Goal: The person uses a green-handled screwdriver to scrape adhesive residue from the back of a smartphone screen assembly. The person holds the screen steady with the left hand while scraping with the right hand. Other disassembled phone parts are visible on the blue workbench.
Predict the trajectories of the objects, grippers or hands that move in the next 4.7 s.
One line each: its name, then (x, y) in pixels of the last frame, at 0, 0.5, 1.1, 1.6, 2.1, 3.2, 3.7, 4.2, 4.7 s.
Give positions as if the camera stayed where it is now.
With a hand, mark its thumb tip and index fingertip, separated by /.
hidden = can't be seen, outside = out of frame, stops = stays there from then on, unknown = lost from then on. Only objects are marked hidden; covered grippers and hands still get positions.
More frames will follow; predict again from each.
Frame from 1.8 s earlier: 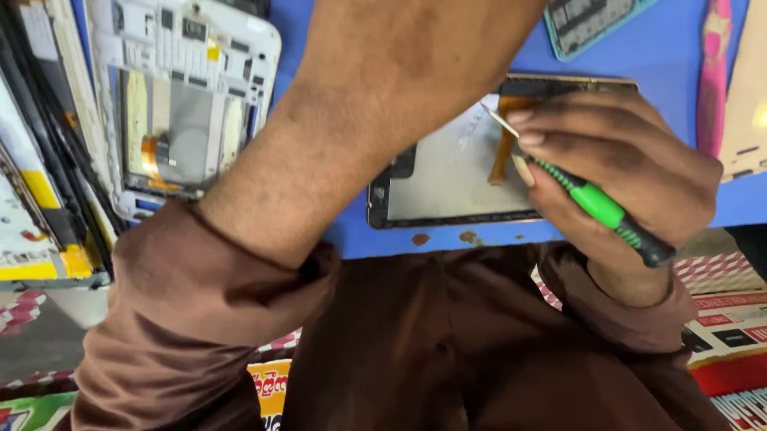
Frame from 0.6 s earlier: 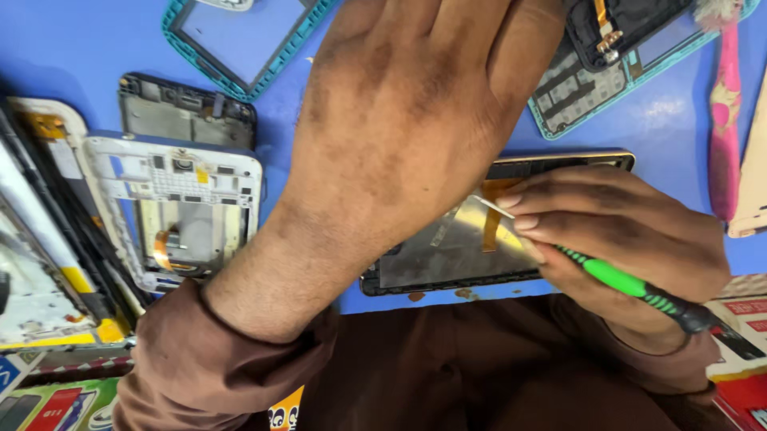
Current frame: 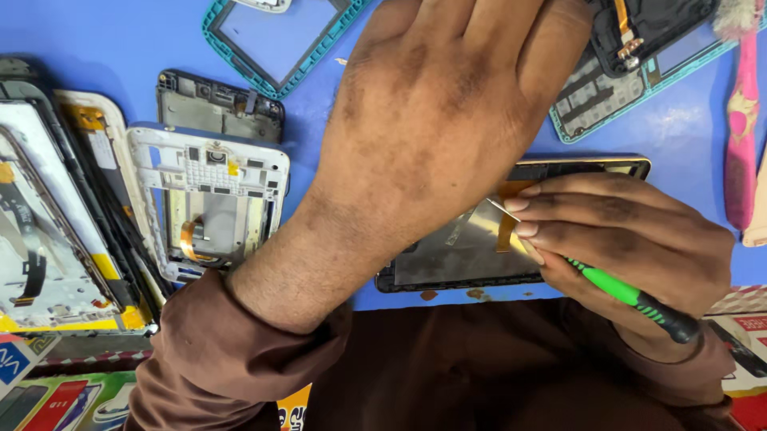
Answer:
green-handled screwdriver: (597, 277) (619, 270) (587, 278) (593, 276) (585, 276) (600, 274) (572, 280) (573, 287) (587, 277)
left hand: (487, 54)/(532, 1) (493, 51)/outside (493, 45)/(516, 17) (492, 49)/(520, 13) (487, 45)/(511, 20) (483, 44)/outside (489, 46)/(510, 10) (486, 39)/outside (493, 44)/(512, 9)
right hand: (516, 241)/(525, 222) (533, 223)/(538, 203) (518, 239)/(525, 223) (519, 233)/(528, 221) (509, 235)/(519, 218) (519, 227)/(533, 219) (502, 245)/(512, 225) (494, 244)/(511, 233) (510, 228)/(523, 218)

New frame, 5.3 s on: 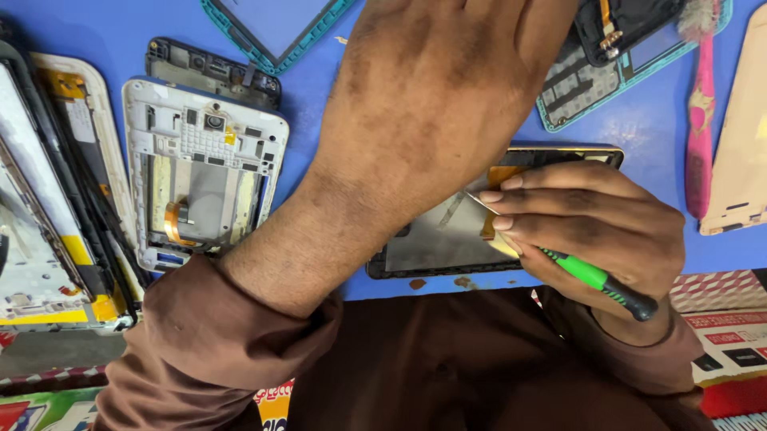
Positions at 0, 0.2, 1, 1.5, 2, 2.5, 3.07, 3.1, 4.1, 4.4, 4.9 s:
green-handled screwdriver: (569, 265) (576, 264) (580, 262) (576, 266) (591, 261) (573, 271) (580, 263) (585, 262) (569, 277) (580, 284) (595, 282)
left hand: (484, 8)/(506, 2) (495, 26)/(516, 2) (506, 2)/outside outside/(516, 9) (522, 24)/outside (506, 14)/(522, 7) (494, 15)/(515, 11) (490, 14)/(515, 8) (500, 6)/(523, 2) (518, 31)/(537, 19) (534, 44)/(547, 44)
right hand: (496, 231)/(509, 216) (503, 228)/(513, 213) (512, 219)/(520, 214) (506, 226)/(514, 220) (517, 220)/(526, 211) (500, 225)/(510, 217) (502, 219)/(514, 213) (503, 219)/(516, 213) (494, 225)/(499, 221) (512, 241)/(522, 232) (526, 256)/(546, 241)

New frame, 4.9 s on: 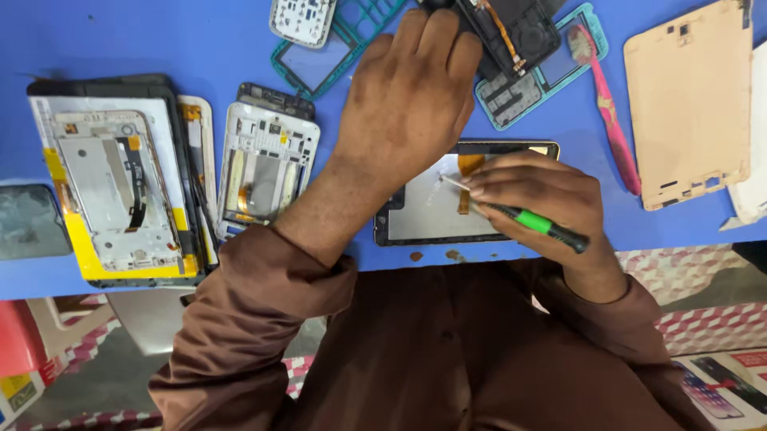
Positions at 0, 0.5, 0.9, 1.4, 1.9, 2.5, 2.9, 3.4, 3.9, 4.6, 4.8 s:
left hand: (455, 71)/(457, 67) (446, 70)/(455, 57) (443, 72)/(451, 62) (445, 72)/(451, 66) (480, 80)/(457, 55) (478, 82)/(460, 53) (477, 79)/(458, 52) (475, 82)/(459, 49) (475, 83)/(456, 56) (473, 78)/(454, 54) (463, 71)/(455, 45)

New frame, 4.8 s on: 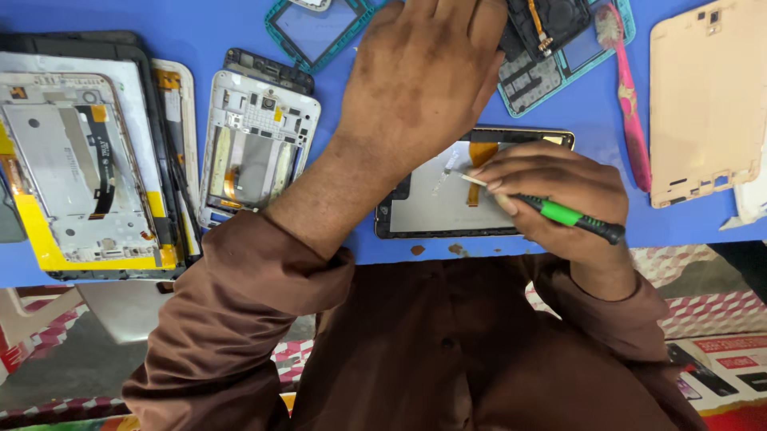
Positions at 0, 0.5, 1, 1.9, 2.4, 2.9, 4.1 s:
green-handled screwdriver: (545, 207) (533, 212) (531, 216) (530, 218) (539, 211) (527, 217) (525, 215)
left hand: (484, 50)/(481, 18) (484, 43)/(476, 21) (492, 41)/(482, 13) (491, 41)/(482, 11) (493, 41)/(482, 15) (488, 33)/(477, 19) (464, 22)/(471, 17)
right hand: (494, 194)/(496, 182) (485, 195)/(486, 184) (485, 201)/(484, 187) (484, 201)/(482, 191) (491, 192)/(493, 183) (482, 199)/(480, 188) (478, 197)/(478, 190)

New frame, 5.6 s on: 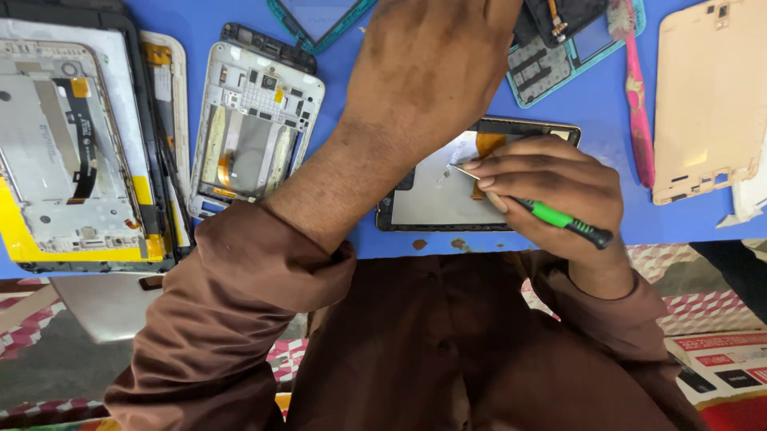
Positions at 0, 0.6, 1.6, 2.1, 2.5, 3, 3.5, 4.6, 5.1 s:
left hand: (477, 7)/(483, 7) (475, 7)/(479, 13) (471, 8)/(481, 11) (468, 9)/(479, 10) (466, 10)/(480, 2) (469, 12)/(481, 2) (474, 12)/(483, 3) (468, 22)/(476, 23) (475, 21)/(480, 21)
right hand: (488, 189)/(490, 180) (479, 200)/(477, 189) (484, 198)/(487, 187) (477, 197)/(480, 184) (484, 193)/(486, 183) (481, 202)/(480, 191) (479, 209)/(474, 198) (481, 205)/(477, 193) (482, 211)/(480, 196)

